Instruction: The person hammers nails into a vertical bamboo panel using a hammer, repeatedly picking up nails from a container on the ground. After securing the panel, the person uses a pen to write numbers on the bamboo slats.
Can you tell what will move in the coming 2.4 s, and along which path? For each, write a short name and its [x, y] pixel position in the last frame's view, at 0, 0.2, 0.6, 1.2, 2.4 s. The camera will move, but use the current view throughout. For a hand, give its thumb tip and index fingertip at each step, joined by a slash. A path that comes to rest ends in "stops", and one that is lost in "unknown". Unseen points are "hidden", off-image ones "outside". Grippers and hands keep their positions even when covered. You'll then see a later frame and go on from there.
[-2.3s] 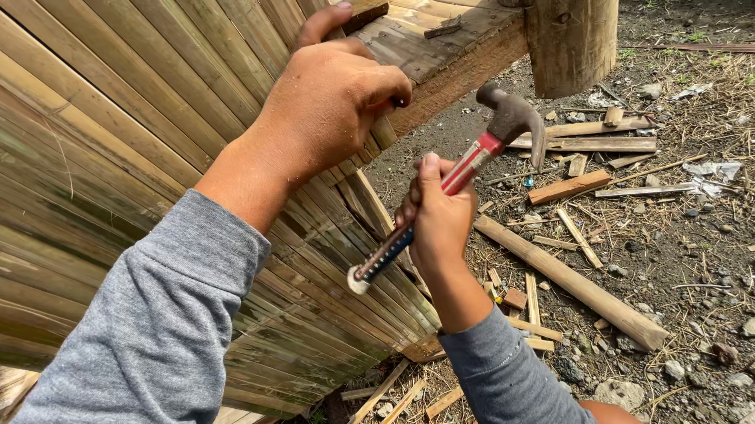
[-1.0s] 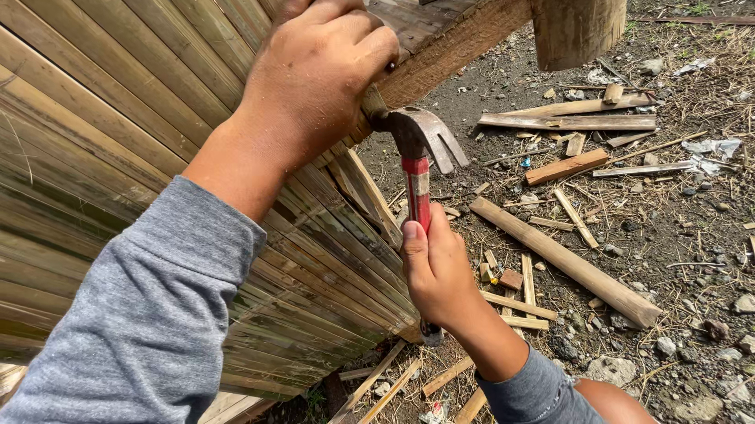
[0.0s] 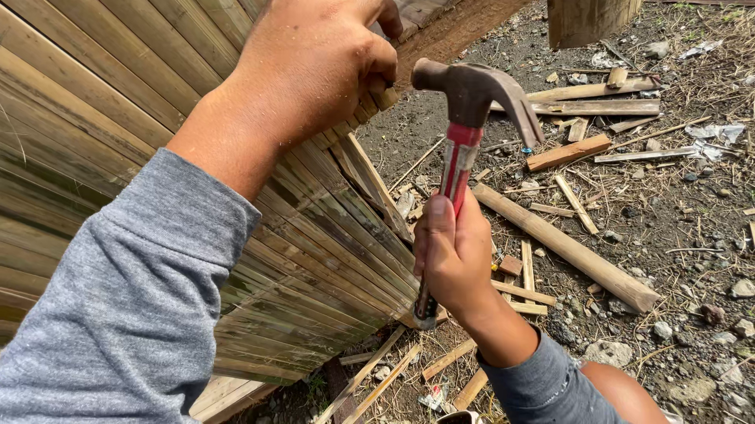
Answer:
red-handled claw hammer: [455, 174] [485, 203] [558, 266] [530, 246] [451, 254]
left hand: [369, 79]/[381, 79] [354, 48]/[366, 41] [353, 45]/[357, 41] [356, 53]/[358, 53] [363, 169]/[370, 142]
right hand: [436, 215]/[428, 225] [455, 236]/[440, 245] [502, 264]/[476, 251] [474, 243]/[454, 252] [432, 271]/[433, 275]

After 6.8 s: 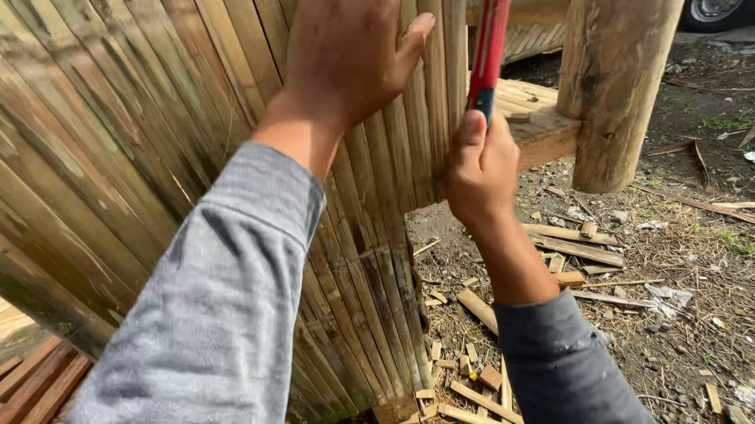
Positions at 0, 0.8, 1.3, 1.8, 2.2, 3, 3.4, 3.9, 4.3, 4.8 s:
red-handled claw hammer: [486, 65] outside outside outside outside outside outside outside [466, 397] [534, 206]
long bamboo slat with an orange streak: hidden outside outside outside outside outside outside [103, 405] [257, 191] outside
left hand: [429, 31]/[400, 1] outside outside outside outside outside outside outside [482, 337]/[474, 312] [543, 91]/[546, 85]
right hand: [477, 119]/[466, 138] outside outside outside outside outside outside [430, 422]/outside [471, 364]/[460, 359] [507, 189]/[506, 191]

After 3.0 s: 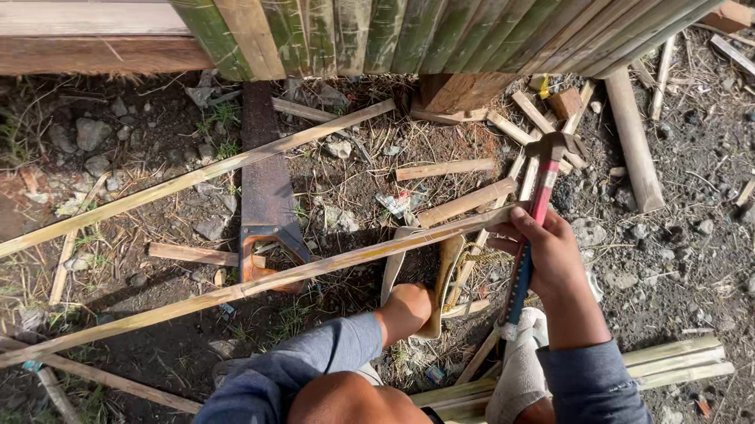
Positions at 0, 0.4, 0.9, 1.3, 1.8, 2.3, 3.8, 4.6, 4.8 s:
red-handled claw hammer: [539, 212] [544, 208] [570, 168] outside hidden hidden hidden hidden hidden
long bamboo slat with an orange streak: [242, 291] [192, 291] outside hidden hidden hidden hidden hidden hidden
left hand: [419, 307]/[418, 303] [431, 304]/[432, 300] [466, 263]/[467, 254] unknown
right hand: [512, 208]/[505, 206] [528, 195]/[518, 197] [590, 119]/[576, 120] outside unknown

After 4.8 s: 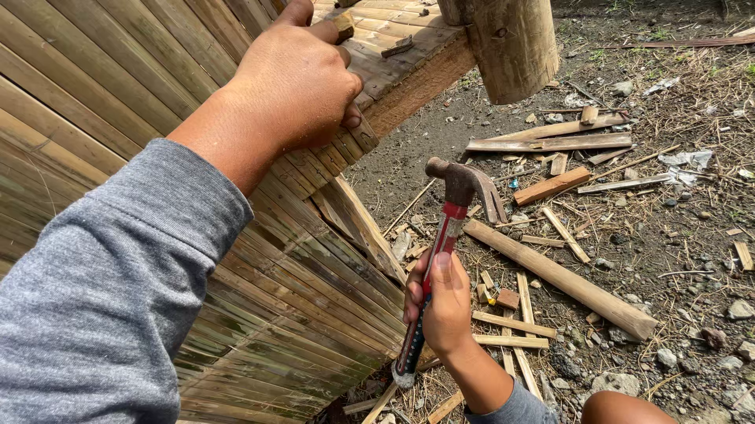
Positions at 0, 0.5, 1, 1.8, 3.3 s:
red-handled claw hammer: [442, 250] [417, 225] [484, 340] [404, 225] [441, 338]
long bamboo slat with an orange streak: [348, 106] [350, 114] outside stops
left hand: [340, 109]/[322, 98] [336, 103]/[328, 105] [337, 101]/[329, 113] [343, 111]/[338, 111] [357, 229]/[349, 221]
right hand: [445, 257]/[422, 270] [412, 260]/[392, 266] [451, 326]/[426, 304] [425, 260]/[399, 265] [434, 343]/[442, 343]

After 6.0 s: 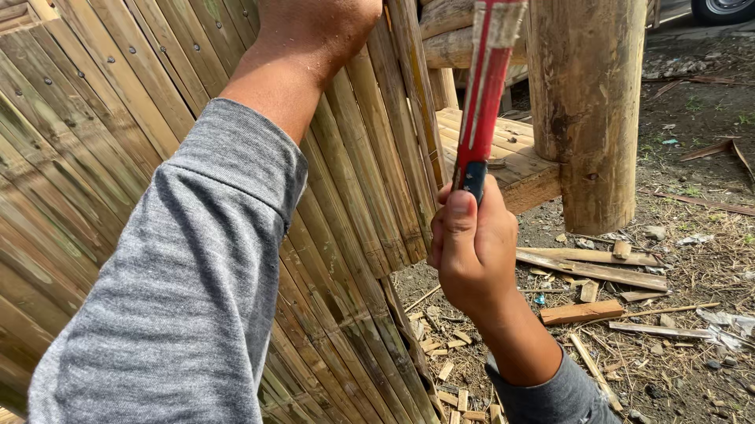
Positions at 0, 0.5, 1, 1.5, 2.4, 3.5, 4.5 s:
red-handled claw hammer: [479, 118] [468, 117] [626, 166] [448, 77] [670, 202] outside outside
right hand: [461, 196]/[445, 204] [450, 190]/[435, 205] [498, 268]/[469, 230] [420, 172]/[421, 187] [509, 218]/[476, 185] outside outside

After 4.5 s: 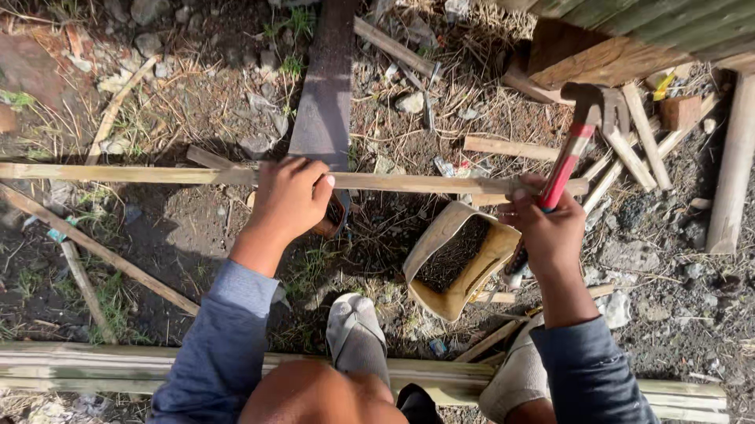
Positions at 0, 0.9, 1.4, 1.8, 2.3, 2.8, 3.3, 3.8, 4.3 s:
red-handled claw hammer: [557, 183] [605, 228] [616, 200] [606, 185] [656, 189] outside hidden hidden hidden
long pale greenish bamboo slat: [277, 178] [281, 172] [280, 131] [315, 151] [276, 151] hidden hidden hidden hidden
left hand: [329, 179]/[326, 172] [449, 296]/[461, 276] [460, 248]/[464, 233] [443, 246]/[442, 241] [530, 288]/[510, 274] unknown
right hand: [518, 191]/[519, 179] [594, 217]/[579, 215] [611, 188]/[601, 188] [597, 173]/[586, 174] [660, 167]/[647, 166] outside unknown

